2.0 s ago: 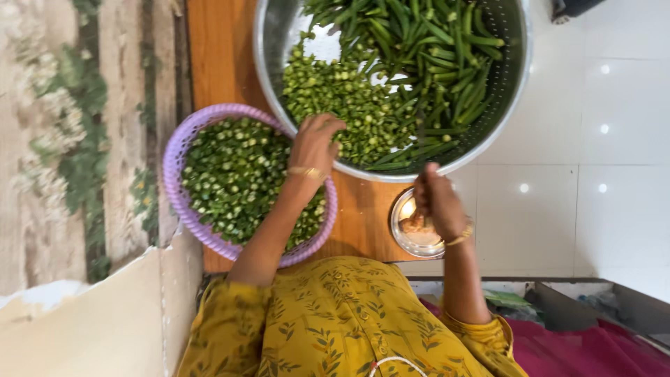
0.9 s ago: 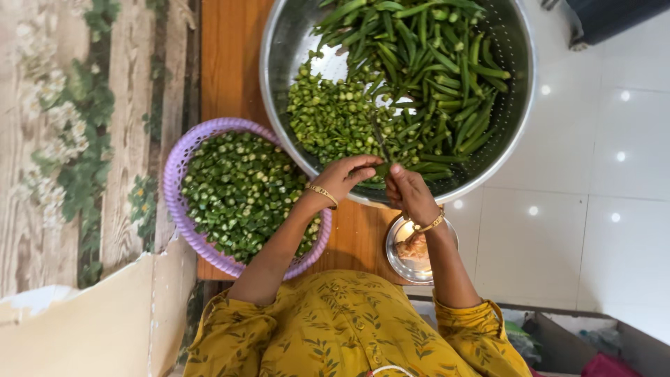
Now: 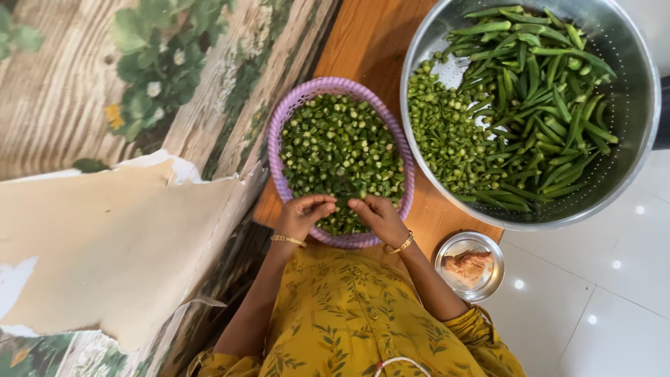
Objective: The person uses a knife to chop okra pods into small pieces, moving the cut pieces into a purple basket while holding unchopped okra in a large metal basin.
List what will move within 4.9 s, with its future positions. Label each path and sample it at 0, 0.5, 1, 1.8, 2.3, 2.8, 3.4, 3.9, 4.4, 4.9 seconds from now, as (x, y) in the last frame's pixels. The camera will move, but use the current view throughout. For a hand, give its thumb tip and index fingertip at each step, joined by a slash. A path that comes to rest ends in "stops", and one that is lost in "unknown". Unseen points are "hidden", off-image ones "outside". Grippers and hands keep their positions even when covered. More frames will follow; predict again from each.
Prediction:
small kitchen knife: (354, 191) (356, 178) (340, 191) (573, 246) (520, 200) (479, 168) (481, 165) (404, 182) (370, 177) (358, 180)
green okra pod: hidden hidden hidden (462, 203) (485, 202) (460, 167) (443, 156) (381, 188) (354, 190) (356, 194)
left hand: (331, 206)/(334, 199) (332, 202)/(335, 195) (338, 199)/(337, 186) (452, 193)/(457, 196) (471, 208)/(472, 204) (448, 168)/(452, 161) (439, 162)/(446, 155) (372, 192)/(374, 187) (341, 196)/(343, 189) (352, 200)/(355, 191)
right hand: (354, 204)/(370, 216) (355, 198)/(366, 216) (349, 203)/(364, 225) (584, 256)/(551, 267) (523, 216)/(510, 233) (489, 170)/(465, 196) (498, 158)/(473, 183) (402, 187)/(403, 206) (376, 187)/(380, 211) (368, 197)/(376, 220)

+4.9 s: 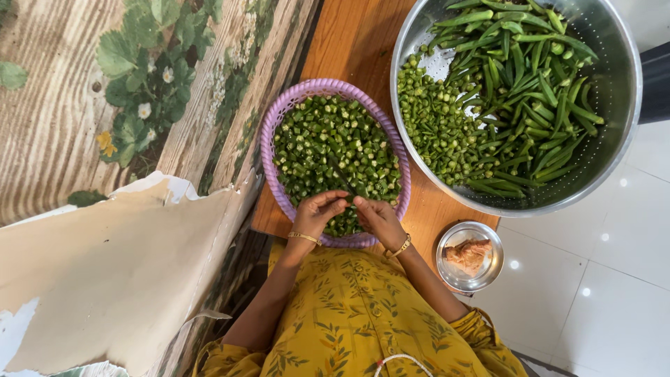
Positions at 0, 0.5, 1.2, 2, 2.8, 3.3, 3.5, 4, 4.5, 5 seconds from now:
small kitchen knife: (349, 185) (356, 184) (384, 200) (556, 227) (420, 169) (344, 192) (356, 185) (358, 182) (342, 195) (480, 208)
green okra pod: hidden hidden hidden (496, 202) (407, 184) (343, 200) (342, 199) (342, 198) (336, 196) hidden
left hand: (344, 205)/(347, 196) (343, 202)/(345, 194) (334, 195)/(330, 184) (473, 205)/(483, 198) (397, 186)/(400, 179) (338, 207)/(337, 198) (333, 206)/(335, 197) (337, 204)/(336, 191) (334, 199)/(322, 173) (417, 167)/(434, 148)
right hand: (360, 202)/(369, 223) (358, 203)/(357, 215) (386, 199)/(384, 231) (561, 237)/(536, 251) (419, 183)/(414, 198) (354, 204)/(368, 224) (353, 205)/(357, 211) (359, 198)/(359, 213) (350, 203)/(361, 228) (491, 214)/(473, 237)

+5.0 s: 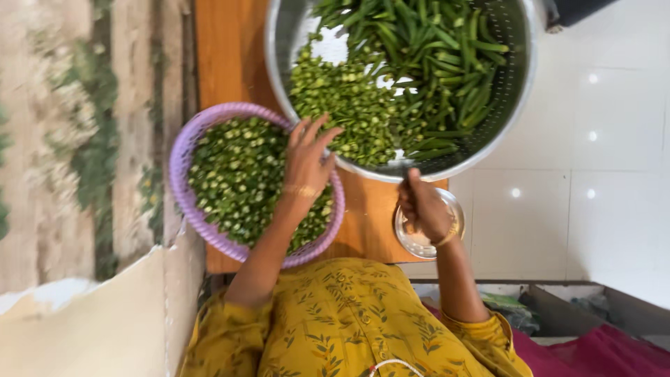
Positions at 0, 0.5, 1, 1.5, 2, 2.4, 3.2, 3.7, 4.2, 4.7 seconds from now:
small kitchen knife: (406, 171) (501, 174) (454, 143) (364, 130) (290, 184) (275, 197) (295, 202) (439, 118) (431, 91) (374, 117)
green okra pod: hidden (433, 152) (405, 133) (337, 142) (287, 201) (274, 205) hidden hidden hidden hidden
left hand: (329, 156)/(334, 132) (415, 149)/(413, 145) (410, 143)/(408, 133) (327, 146)/(334, 139) (275, 210)/(282, 197) (269, 214)/(270, 201) (255, 208)/(243, 193) (360, 123)/(365, 104) (335, 140)/(334, 126) (311, 158)/(310, 146)
right hand: (417, 173)/(410, 201) (512, 184)/(489, 204) (462, 156)/(453, 179) (379, 128)/(376, 161) (299, 200)/(312, 208) (282, 209)/(306, 221) (297, 193)/(312, 220) (410, 149)/(427, 151) (411, 126)/(422, 116) (380, 138)/(383, 119)

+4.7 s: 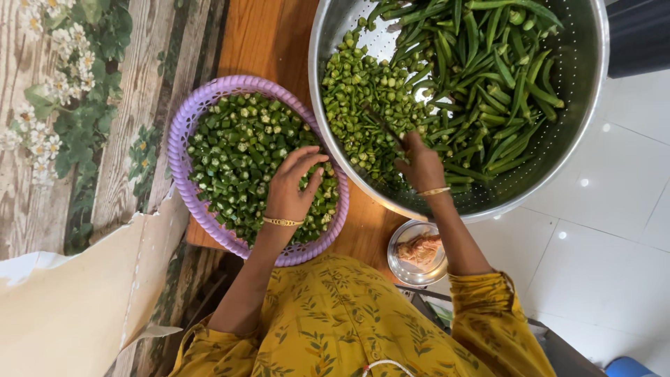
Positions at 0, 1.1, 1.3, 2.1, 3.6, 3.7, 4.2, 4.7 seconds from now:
small kitchen knife: (396, 137) (505, 137) (537, 170) (415, 147) (274, 196) (278, 197) (482, 192) (534, 223)
green okra pod: hidden hidden (436, 160) (396, 158) (269, 206) (269, 202) hidden hidden
left hand: (322, 170)/(324, 157) (414, 162)/(418, 157) (413, 172)/(419, 160) (401, 163)/(402, 153) (274, 212)/(270, 187) (270, 210)/(260, 183) (375, 151)/(387, 130) (430, 189)/(427, 176)
right hand: (396, 160)/(405, 142) (485, 153)/(489, 157) (512, 186)/(514, 189) (418, 166)/(413, 185) (288, 211)/(310, 229) (288, 207)/(314, 227) (491, 208)/(462, 218) (541, 232)/(509, 242)

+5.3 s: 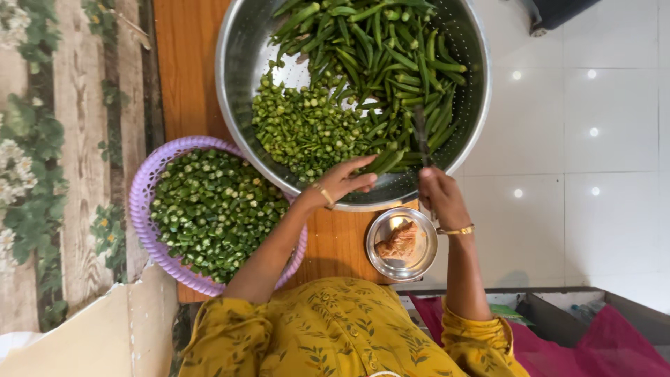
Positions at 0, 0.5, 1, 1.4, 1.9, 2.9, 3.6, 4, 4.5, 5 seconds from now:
small kitchen knife: (425, 155) (345, 149) (352, 142) (360, 141) (366, 133) (235, 229) (223, 230) (232, 232) (221, 242) (227, 226)
bunch of okra pods: (384, 161) (329, 169) (334, 145) (345, 144) (316, 158) (242, 247) (235, 244) (233, 242) (234, 243) (239, 237)
left hand: (374, 181)/(376, 161) (319, 179)/(331, 155) (323, 155)/(329, 136) (333, 162)/(338, 143) (301, 173)/(301, 154) (234, 266)/(239, 245) (225, 261)/(228, 239) (230, 254)/(232, 235) (233, 246)/(241, 236) (231, 249)/(233, 237)
right hand: (425, 169)/(423, 186) (349, 170)/(344, 175) (349, 157)/(347, 163) (362, 149)/(368, 169) (347, 157)/(378, 155) (243, 248)/(257, 250) (238, 260)/(264, 254) (235, 243)/(261, 253) (236, 249)/(272, 253) (238, 252)/(258, 250)

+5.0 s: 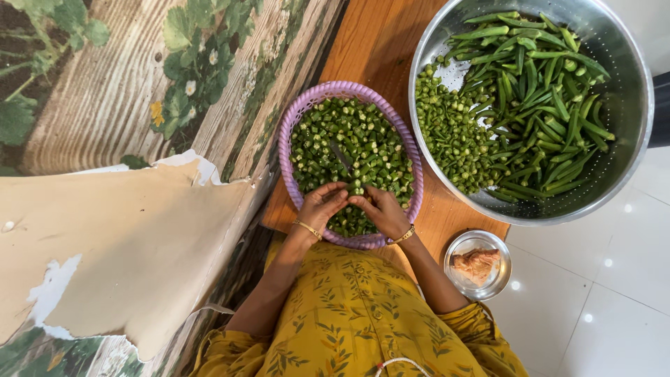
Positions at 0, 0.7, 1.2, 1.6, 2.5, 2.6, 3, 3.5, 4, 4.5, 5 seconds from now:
small kitchen knife: (353, 174) (352, 182) (361, 180) (397, 181) (575, 221) (549, 201) (493, 170) (385, 181) (406, 172) (381, 179) (367, 185)
green okra pod: hidden hidden hidden hidden (513, 192) (515, 185) (474, 171) (372, 192) (362, 187) (371, 189) (364, 194)
left hand: (343, 195)/(347, 186) (337, 188)/(343, 180) (328, 189)/(328, 179) (335, 179)/(336, 169) (507, 193)/(509, 185) (504, 188)/(505, 179) (467, 175)/(467, 164) (365, 192)/(365, 188) (363, 190)/(366, 181) (359, 184)/(362, 176) (358, 193)/(360, 187)
right hand: (353, 200)/(362, 208) (359, 192)/(373, 213) (358, 200)/(374, 186) (396, 198)/(407, 186) (565, 235)/(555, 242) (545, 216)/(534, 227) (503, 173)/(485, 199) (388, 192)/(398, 212) (416, 177)/(402, 197) (383, 199)/(383, 210) (372, 198)/(382, 217)

